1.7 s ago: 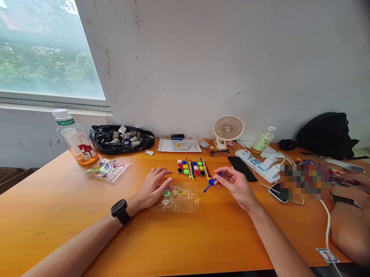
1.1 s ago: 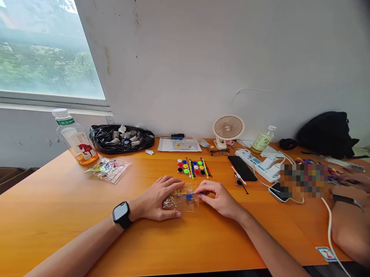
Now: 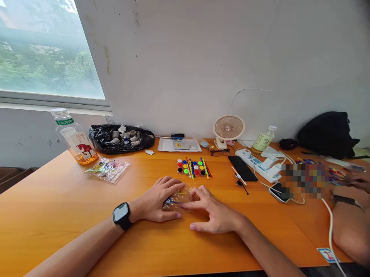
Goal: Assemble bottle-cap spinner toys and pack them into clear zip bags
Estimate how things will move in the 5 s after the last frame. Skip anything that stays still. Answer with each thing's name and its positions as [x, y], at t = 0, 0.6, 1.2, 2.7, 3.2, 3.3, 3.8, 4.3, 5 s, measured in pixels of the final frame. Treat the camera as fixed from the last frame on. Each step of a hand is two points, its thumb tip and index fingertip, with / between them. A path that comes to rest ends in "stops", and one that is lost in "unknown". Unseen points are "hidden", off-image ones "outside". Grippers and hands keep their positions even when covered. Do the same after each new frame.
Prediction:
black spinner toy: [239, 183] [239, 181] [238, 179] [196, 196] [181, 203] [180, 203] [178, 202] [172, 201] [172, 202]
right hand: [192, 232]/[182, 210] [238, 183]/[238, 182] [240, 182]/[239, 181] [201, 196]/[200, 198] [197, 203]/[188, 210] [198, 202]/[190, 208] [196, 211]/[190, 209] [196, 225]/[188, 206] [235, 179]/[231, 174]

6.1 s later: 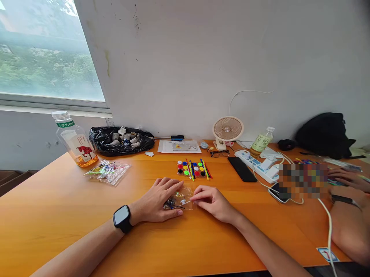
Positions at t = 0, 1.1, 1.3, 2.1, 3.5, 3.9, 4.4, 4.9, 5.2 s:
clear zip bag of spinners: [178, 199] [180, 210] [176, 201] [181, 189] [186, 184] [187, 190] [185, 185] [178, 176] [172, 174]
blue spinner toy: hidden [182, 218] [180, 206] [181, 197] hidden hidden hidden hidden hidden
black spinner toy: [172, 204] [184, 209] [183, 199] hidden hidden hidden hidden hidden hidden
left hand: [183, 215]/[188, 186] [179, 196]/[185, 192] [182, 189]/[182, 189] [183, 183]/[186, 177] [191, 203]/[193, 184] [188, 193]/[189, 188] [190, 200]/[189, 191] [188, 195]/[186, 181] [184, 183]/[183, 177]
right hand: [194, 202]/[190, 202] [190, 181]/[188, 185] [194, 174]/[191, 174] [189, 181]/[188, 176] [195, 178]/[192, 179] [193, 181]/[191, 179] [191, 180]/[188, 177] [187, 186]/[186, 181] [185, 188]/[185, 189]

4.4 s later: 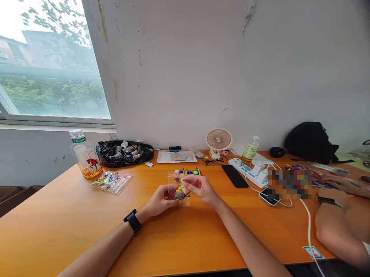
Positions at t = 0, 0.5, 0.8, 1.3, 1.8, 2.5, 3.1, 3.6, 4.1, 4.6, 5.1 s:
clear zip bag of spinners: [180, 189] [174, 181] [169, 179] [172, 181] [176, 186] [175, 184] [176, 192] [178, 188] [176, 186] [175, 187] [174, 197]
left hand: [184, 203]/[185, 195] [183, 198]/[181, 187] [179, 187]/[178, 183] [178, 186]/[179, 185] [178, 186]/[179, 192] [176, 183]/[178, 182] [179, 186]/[180, 188] [180, 190]/[181, 180] [183, 198]/[183, 185] [182, 194]/[182, 186] [175, 182]/[178, 191]
right hand: [184, 184]/[183, 183] [182, 189]/[181, 187] [180, 192]/[181, 194] [182, 186]/[180, 186] [181, 192]/[183, 192] [184, 187]/[184, 187] [184, 185]/[182, 188] [186, 182]/[184, 184] [185, 184]/[184, 186] [185, 183]/[185, 185] [184, 185]/[185, 188]

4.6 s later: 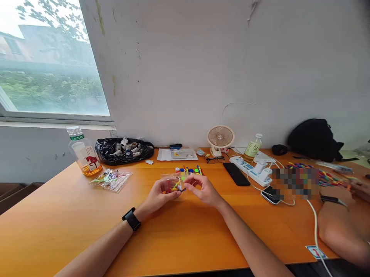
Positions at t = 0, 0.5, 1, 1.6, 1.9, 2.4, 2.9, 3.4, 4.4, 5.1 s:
clear zip bag of spinners: [175, 185] [174, 196] [176, 197] [177, 194] [177, 199] [173, 208] [174, 201] [177, 197] [176, 195] [172, 204]
left hand: [182, 193]/[182, 185] [175, 181]/[179, 190] [171, 179]/[171, 176] [168, 177]/[171, 179] [174, 182]/[170, 177] [178, 186]/[178, 187] [175, 180]/[175, 183] [171, 180]/[173, 179] [172, 181]/[172, 181] [179, 189]/[179, 191]
right hand: [186, 182]/[185, 184] [184, 184]/[185, 187] [187, 181]/[184, 179] [191, 178]/[187, 181] [186, 181]/[186, 177] [181, 186]/[180, 189] [183, 184]/[183, 185] [188, 180]/[184, 178] [189, 182]/[183, 182] [179, 189]/[179, 194]

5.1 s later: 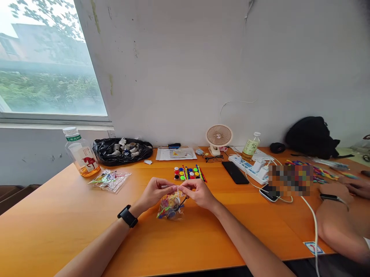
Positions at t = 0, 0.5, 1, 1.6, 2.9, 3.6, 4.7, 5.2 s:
clear zip bag of spinners: [172, 204] [172, 201] [133, 160] [122, 173] stops
green bottle cap: [182, 178] [182, 178] [182, 178] [182, 178] [179, 198] stops
left hand: [178, 188]/[178, 190] [174, 183]/[174, 186] [135, 159]/[135, 158] [150, 172]/[149, 172] [179, 202]/[180, 196] [180, 202]/[180, 197] [176, 186]/[174, 188] [178, 196]/[180, 197]
right hand: [178, 188]/[179, 193] [183, 185]/[188, 189] [193, 171]/[192, 181] [186, 186]/[183, 177] [187, 183]/[189, 184] [189, 181]/[189, 183] [184, 195]/[181, 191] [181, 195]/[183, 193]

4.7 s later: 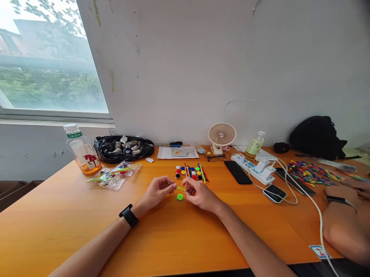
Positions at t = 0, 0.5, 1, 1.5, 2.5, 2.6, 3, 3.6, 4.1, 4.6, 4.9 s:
green plastic stick: [181, 189] [180, 195] stops
white plastic stick: hidden [186, 174] [186, 174] [186, 174] [186, 174] [186, 174] [186, 174] [187, 172] [194, 162] [196, 161] [191, 157]
white bottle cap: [178, 167] [178, 167] [178, 167] [178, 167] [178, 167] [178, 167] [178, 167] [178, 167] [178, 167] [170, 168] [161, 178]
left hand: [178, 186]/[176, 187] [180, 196]/[181, 197] [179, 196]/[183, 197] [180, 200]/[181, 202] [165, 182]/[170, 177] [166, 183]/[170, 178] [166, 183]/[171, 177] [166, 182]/[170, 174] [170, 169]/[177, 164] [170, 170]/[172, 171] [161, 179]/[163, 181]
right hand: [185, 195]/[183, 191] [183, 195]/[185, 192] [183, 194]/[185, 191] [183, 195]/[185, 192] [190, 176]/[192, 184] [191, 178]/[192, 182] [187, 174]/[187, 175] [189, 174]/[188, 175] [192, 161]/[193, 163] [194, 157]/[196, 157] [191, 160]/[190, 160]

